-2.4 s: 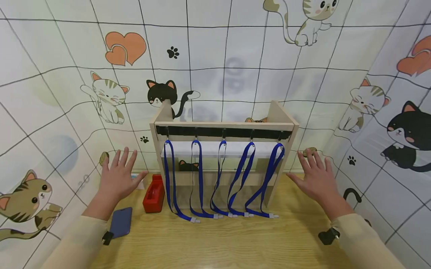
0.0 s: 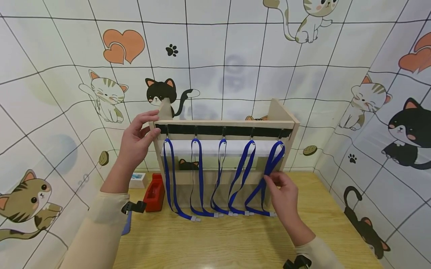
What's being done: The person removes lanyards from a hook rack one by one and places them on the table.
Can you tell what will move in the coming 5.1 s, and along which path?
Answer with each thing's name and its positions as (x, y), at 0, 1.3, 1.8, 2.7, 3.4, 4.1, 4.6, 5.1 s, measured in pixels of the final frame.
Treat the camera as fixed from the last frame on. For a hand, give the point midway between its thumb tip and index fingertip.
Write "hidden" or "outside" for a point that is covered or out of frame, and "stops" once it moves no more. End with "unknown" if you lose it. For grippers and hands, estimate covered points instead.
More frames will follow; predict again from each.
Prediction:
blue lanyard: (265, 178) (303, 168) (305, 160) (297, 177) (294, 189) (296, 190) (295, 194) (295, 194)
right hand: (269, 177) (312, 148) (312, 144) (303, 169) (302, 187) (303, 188) (298, 178) (285, 172)

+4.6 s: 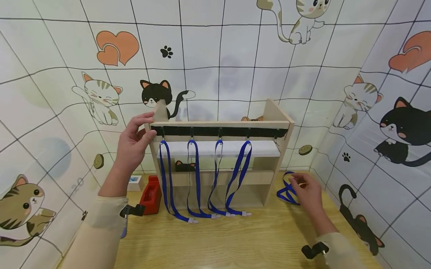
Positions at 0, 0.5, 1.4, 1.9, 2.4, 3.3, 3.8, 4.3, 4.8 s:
blue lanyard: (237, 178) (237, 178) (236, 175) (234, 174) (240, 170) (275, 176) (299, 179) (325, 174) (330, 177)
right hand: (294, 178) (281, 172) (237, 172) (235, 176) (238, 168) (273, 161) (307, 156) (339, 153) (345, 154)

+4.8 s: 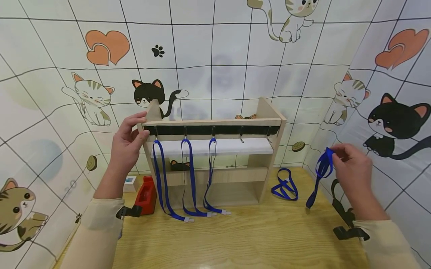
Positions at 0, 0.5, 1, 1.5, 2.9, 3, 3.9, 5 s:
blue lanyard: (321, 173) (311, 187) (306, 203) (305, 209) stops
right hand: (336, 150) (319, 168) (314, 187) (310, 197) (305, 195) (302, 190) (247, 174) (210, 174)

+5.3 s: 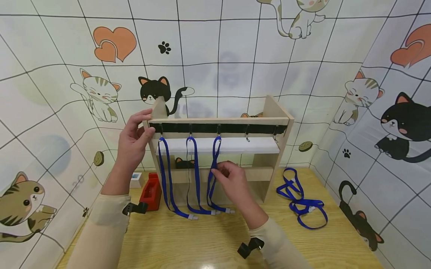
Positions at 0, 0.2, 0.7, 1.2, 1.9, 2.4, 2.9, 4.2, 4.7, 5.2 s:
blue lanyard: (213, 173) (213, 172) (213, 171) (217, 177) (241, 182) (274, 185) (301, 183) (284, 205) (282, 214) (279, 216)
right hand: (215, 171) (214, 169) (214, 169) (220, 165) (249, 160) (285, 158) (314, 157) (294, 190) (290, 201) (283, 205)

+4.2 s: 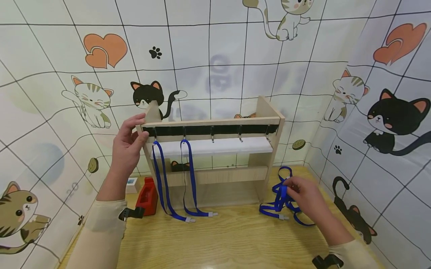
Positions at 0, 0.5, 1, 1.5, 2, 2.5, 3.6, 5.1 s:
blue lanyard: (278, 203) (277, 209) (276, 211) (270, 212) stops
blue lanyard: (190, 179) (190, 179) (190, 179) (190, 179) (190, 179) (190, 179) (189, 179) (185, 171)
right hand: (288, 188) (285, 199) (278, 203) (277, 203) (274, 197) (254, 189) (189, 172) (184, 170)

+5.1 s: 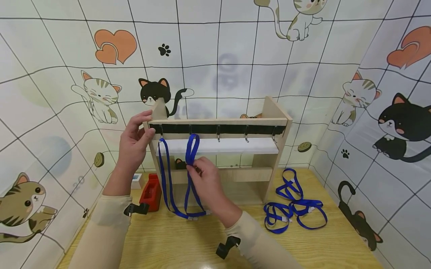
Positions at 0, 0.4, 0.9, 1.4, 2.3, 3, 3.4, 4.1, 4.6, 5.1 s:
blue lanyard: (191, 170) (196, 172) (213, 174) (249, 173) (259, 186) (247, 218) (251, 227) (251, 230) stops
right hand: (190, 169) (193, 167) (216, 169) (252, 170) (261, 182) (250, 206) (252, 212) (254, 220) (256, 214) (243, 204)

